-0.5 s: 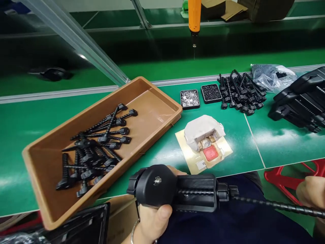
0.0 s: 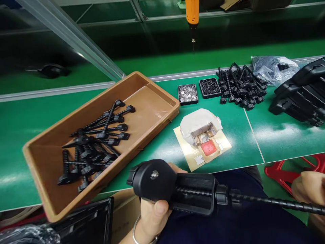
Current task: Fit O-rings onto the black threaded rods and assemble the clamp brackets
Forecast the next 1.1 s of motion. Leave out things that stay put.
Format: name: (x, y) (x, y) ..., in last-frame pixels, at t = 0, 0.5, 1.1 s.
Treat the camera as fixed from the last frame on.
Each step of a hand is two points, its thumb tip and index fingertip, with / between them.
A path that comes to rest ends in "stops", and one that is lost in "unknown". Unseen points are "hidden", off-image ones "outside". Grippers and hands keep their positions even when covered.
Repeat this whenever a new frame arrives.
black clamp bracket: (178, 188) (188, 199) (217, 191)
left hand: (157, 205)/(167, 170) (182, 220)/(171, 179) (227, 230)/(197, 176)

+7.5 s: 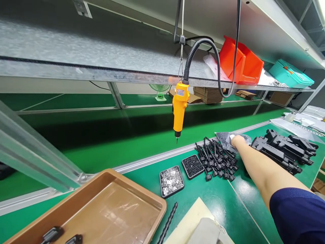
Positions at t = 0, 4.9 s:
right hand: (230, 140)/(234, 139) outside

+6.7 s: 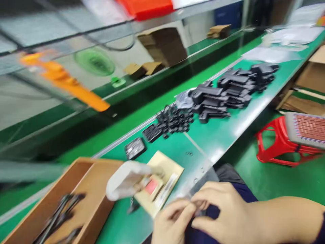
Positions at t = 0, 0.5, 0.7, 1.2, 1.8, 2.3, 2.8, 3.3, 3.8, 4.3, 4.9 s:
small clear zip bag: (203, 190) (178, 198) (185, 195) (186, 218) (181, 197) (181, 165) (175, 151) (173, 151) (171, 151) (165, 141) (165, 144)
bunch of black O-rings: hidden hidden (184, 191) (183, 183) (181, 175) (188, 153) (180, 138) (177, 139) (173, 139) (167, 140) (167, 143)
right hand: (191, 220)/(189, 210) (186, 217)/(179, 218) (183, 220)/(195, 229) (186, 216)/(204, 226) (191, 207)/(197, 216) (190, 148)/(192, 155) (178, 130)/(176, 134) (177, 133)/(176, 135) (174, 132)/(171, 134) (173, 132)/(173, 132) (177, 136)/(175, 135)

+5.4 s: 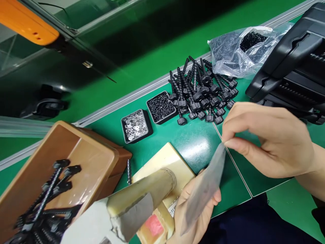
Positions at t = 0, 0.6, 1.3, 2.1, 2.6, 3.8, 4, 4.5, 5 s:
small clear zip bag: (205, 188) (206, 171) (205, 202) (186, 191) (191, 193) (190, 199) (194, 218) (209, 217) (189, 182)
left hand: (207, 185)/(211, 170) (214, 191)/(213, 171) unknown
right hand: (223, 137)/(226, 151) (226, 127)/(227, 138) (223, 145)/(217, 160) (212, 164)/(208, 174) (211, 159)/(207, 167) (212, 165)/(216, 176) (213, 180)/(216, 188) (218, 179)/(230, 198) (212, 175)/(218, 188)

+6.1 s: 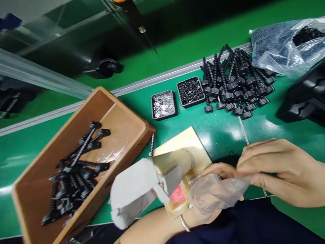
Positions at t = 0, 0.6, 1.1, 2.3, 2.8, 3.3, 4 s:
small clear zip bag: (217, 191) (225, 185) (229, 204) (272, 153) (286, 168) (280, 182) (268, 142)
bunch of black O-rings: hidden hidden hidden (221, 213) (224, 188) (226, 189) (230, 187)
left hand: (237, 188)/(239, 178) (232, 185)/(239, 184) (240, 194)/(243, 188) (234, 214)/(238, 205) (234, 194)/(233, 184) (230, 198)/(230, 182) (224, 180)/(239, 170)
right hand: (243, 179)/(245, 195) (248, 167)/(251, 187) (263, 186)/(261, 203) (319, 172)/(296, 158) outside/(298, 178) outside/(306, 199) (258, 183)/(251, 183)

